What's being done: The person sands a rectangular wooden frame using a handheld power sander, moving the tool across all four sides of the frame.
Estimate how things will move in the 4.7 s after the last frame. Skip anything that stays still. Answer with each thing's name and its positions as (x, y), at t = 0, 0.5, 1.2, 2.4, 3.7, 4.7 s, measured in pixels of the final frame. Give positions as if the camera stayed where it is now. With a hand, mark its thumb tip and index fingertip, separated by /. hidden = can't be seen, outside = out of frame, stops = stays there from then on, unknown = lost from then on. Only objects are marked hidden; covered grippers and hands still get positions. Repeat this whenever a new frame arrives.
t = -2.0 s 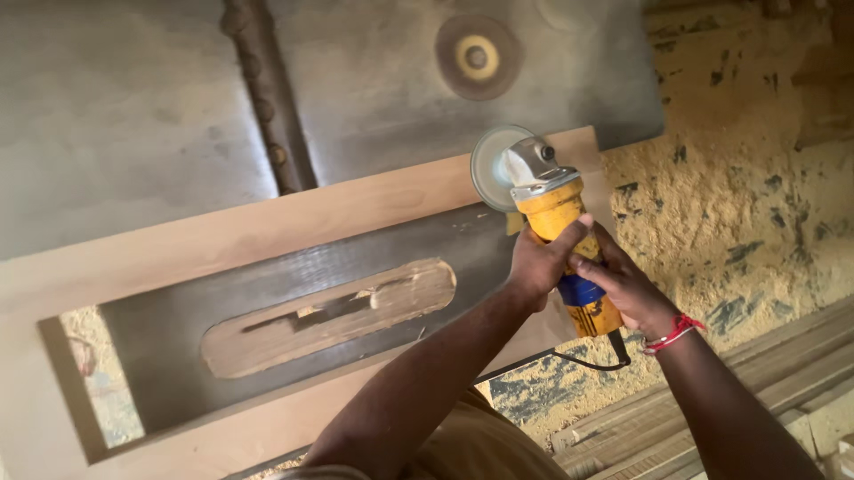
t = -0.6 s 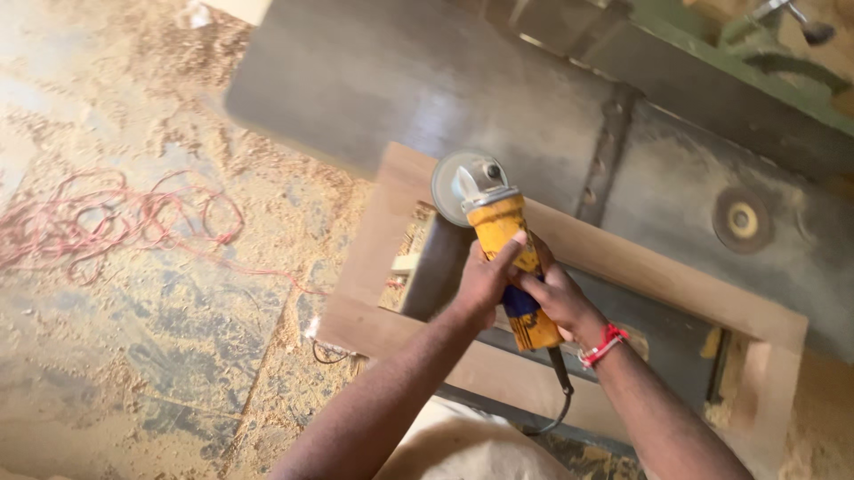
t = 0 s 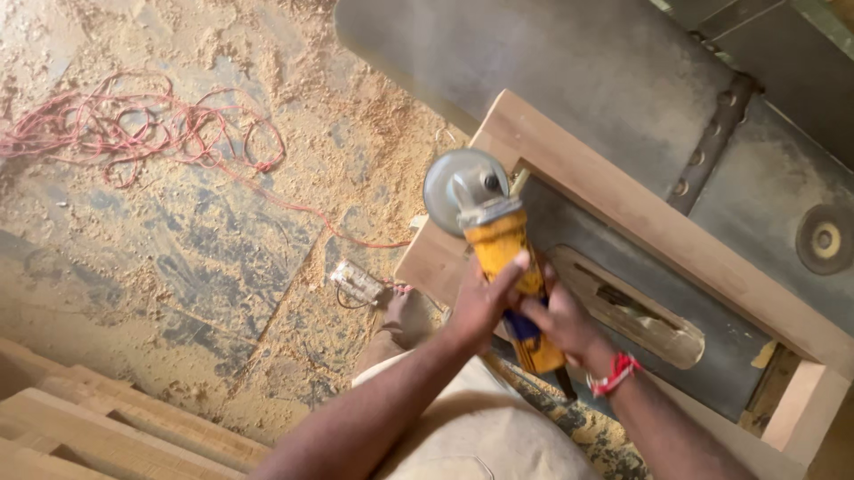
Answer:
yellow and blue handheld disc sander: (502, 251) (484, 334) outside (454, 318) (449, 337) outside
left hand: (520, 259)/(513, 248) (508, 361)/(501, 334) outside (477, 341)/(473, 317) (477, 369)/(474, 346) outside
right hand: (514, 296)/(519, 256) (497, 397)/(513, 329) outside (475, 366)/(482, 319) (471, 402)/(485, 338) outside

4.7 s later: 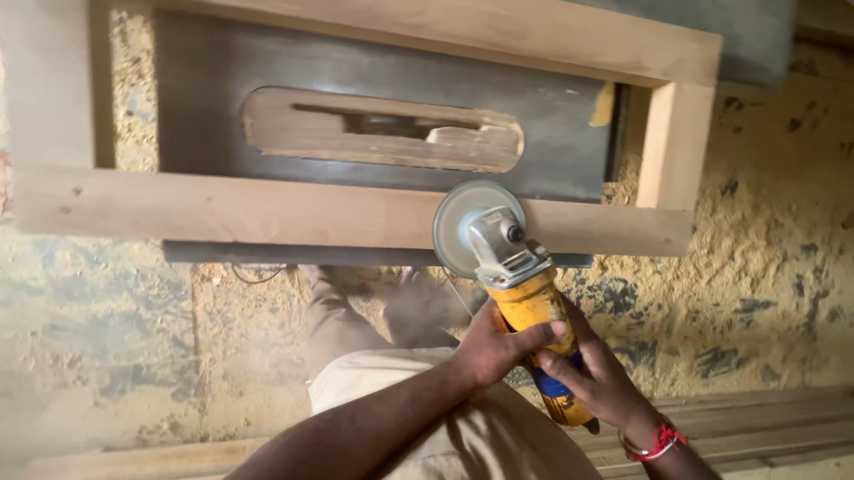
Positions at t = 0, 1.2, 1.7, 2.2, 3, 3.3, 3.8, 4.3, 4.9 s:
yellow and blue handheld disc sander: (526, 299) (481, 263) (280, 263) (176, 153) (367, 75) (477, 103) (611, 153) (688, 192) (628, 314)
left hand: (557, 329)/(552, 308) (509, 286)/(492, 263) (293, 280)/(300, 259) (166, 149)/(200, 145) (386, 66)/(388, 67) (507, 107)/(497, 104) (652, 157)/(630, 149) (737, 203)/(691, 195) (667, 342)/(648, 322)
right hand: (543, 354)/(550, 292) (494, 323)/(502, 260) (313, 326)/(317, 240) (223, 206)/(228, 154) (389, 125)/(392, 82) (492, 153)/(494, 119) (621, 198)/(619, 161) (697, 234)/(693, 204) (622, 362)/(629, 331)

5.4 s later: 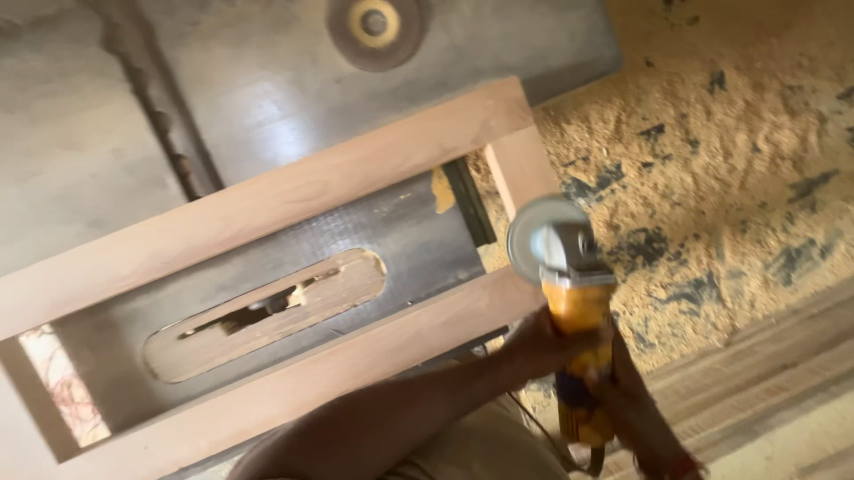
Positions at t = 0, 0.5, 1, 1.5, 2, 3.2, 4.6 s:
yellow and blue handheld disc sander: (576, 309) (474, 189) (300, 231) (107, 304) (16, 377) (369, 434) (602, 339)
left hand: (605, 334)/(597, 322) (490, 185)/(481, 182) (305, 232)/(319, 225) (78, 301)/(126, 282) outside/(49, 346) (387, 465)/(402, 431) (628, 353)/(598, 334)
right hand: (587, 369)/(599, 325) (472, 229)/(493, 173) (314, 279)/(323, 210) (127, 336)/(123, 265) (30, 419)/(30, 344) outside/(399, 402) (615, 407)/(626, 334)

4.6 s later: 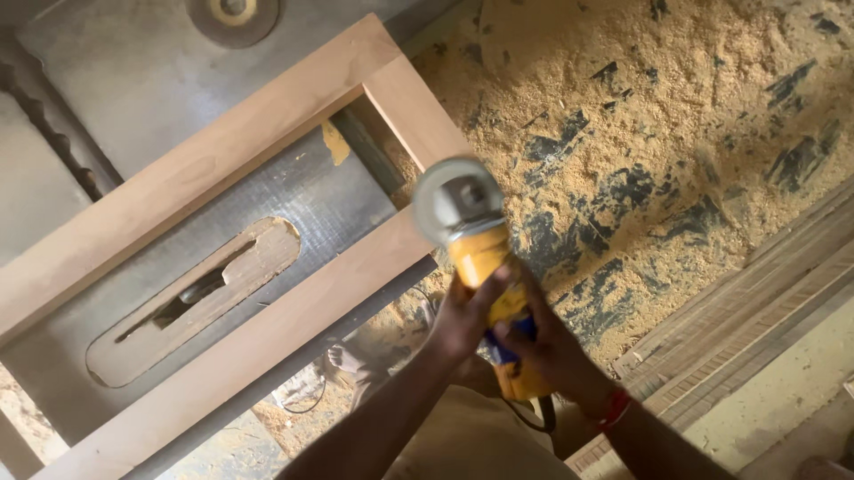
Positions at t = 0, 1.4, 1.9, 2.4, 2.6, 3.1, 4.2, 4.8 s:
yellow and blue handheld disc sander: (486, 269) (409, 302) (326, 349) (181, 427) (133, 460) outside (519, 281) (628, 228)
left hand: (500, 275)/(494, 268) (425, 308)/(419, 292) (335, 356)/(343, 338) (183, 432)/(207, 403) (132, 468)/(168, 435) outside (550, 301)/(547, 285) (668, 247)/(646, 224)
right hand: (498, 329)/(516, 262) (431, 361)/(443, 284) (351, 407)/(361, 323) outside/(198, 393) outside/(155, 424) outside (556, 340)/(554, 281) (655, 289)/(657, 248)

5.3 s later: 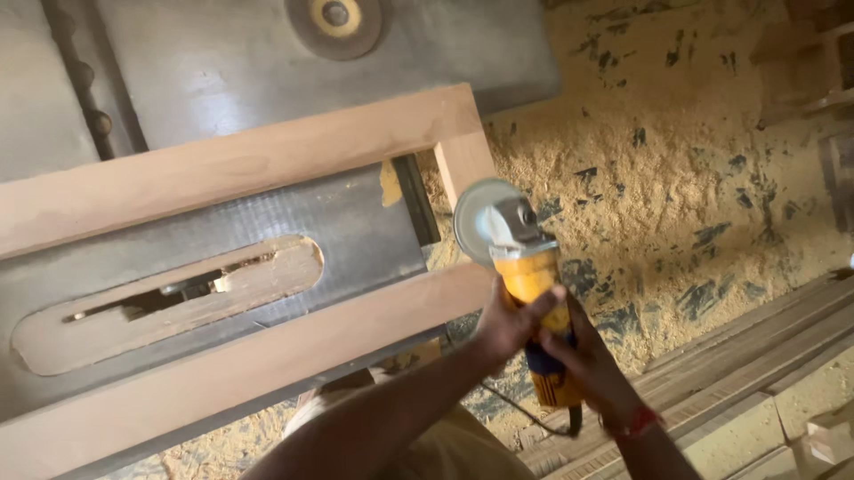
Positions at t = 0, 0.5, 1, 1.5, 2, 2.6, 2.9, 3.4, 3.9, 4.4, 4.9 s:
yellow and blue handheld disc sander: (527, 283) (517, 191) (535, 306) (506, 329) (383, 368) (584, 322) (529, 325) (304, 358) (50, 459) outside outside
left hand: (564, 286)/(535, 270) (548, 190)/(523, 190) (570, 322)/(548, 310) (537, 345)/(518, 330) (409, 375)/(404, 362) (617, 340)/(595, 322) (560, 342)/(541, 326) (311, 375)/(314, 345) outside/(49, 436) outside outside
right hand: (545, 328)/(555, 283) (534, 236)/(544, 189) (549, 358)/(555, 314) (516, 389)/(531, 334) (423, 427)/(416, 338) (590, 368)/(589, 333) (542, 373)/(549, 326) (353, 403)/(344, 331) (118, 476)/(94, 401) outside (33, 464)/(52, 390)

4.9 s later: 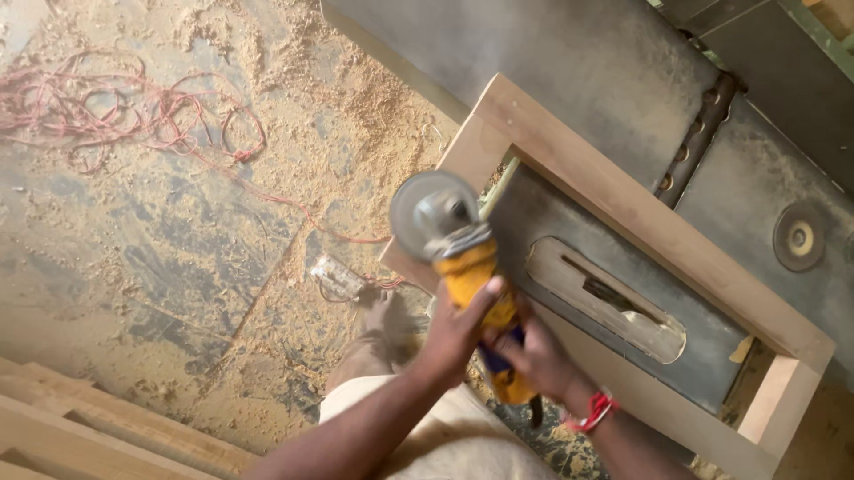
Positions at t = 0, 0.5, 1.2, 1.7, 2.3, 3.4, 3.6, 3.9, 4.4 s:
yellow and blue handheld disc sander: (470, 280) (538, 385) outside outside outside (571, 393) (512, 357) (525, 277) (583, 224)
left hand: (493, 284)/(484, 267) (573, 410)/(563, 386) outside outside outside (596, 410)/(587, 390) (538, 369)/(536, 351) (544, 275)/(539, 260) (616, 216)/(607, 207)
right hand: (489, 331)/(497, 284) (550, 446)/(566, 379) outside outside outside (590, 448)/(596, 382) (538, 407)/(545, 343) (539, 321)/(541, 276) (598, 259)/(591, 225)

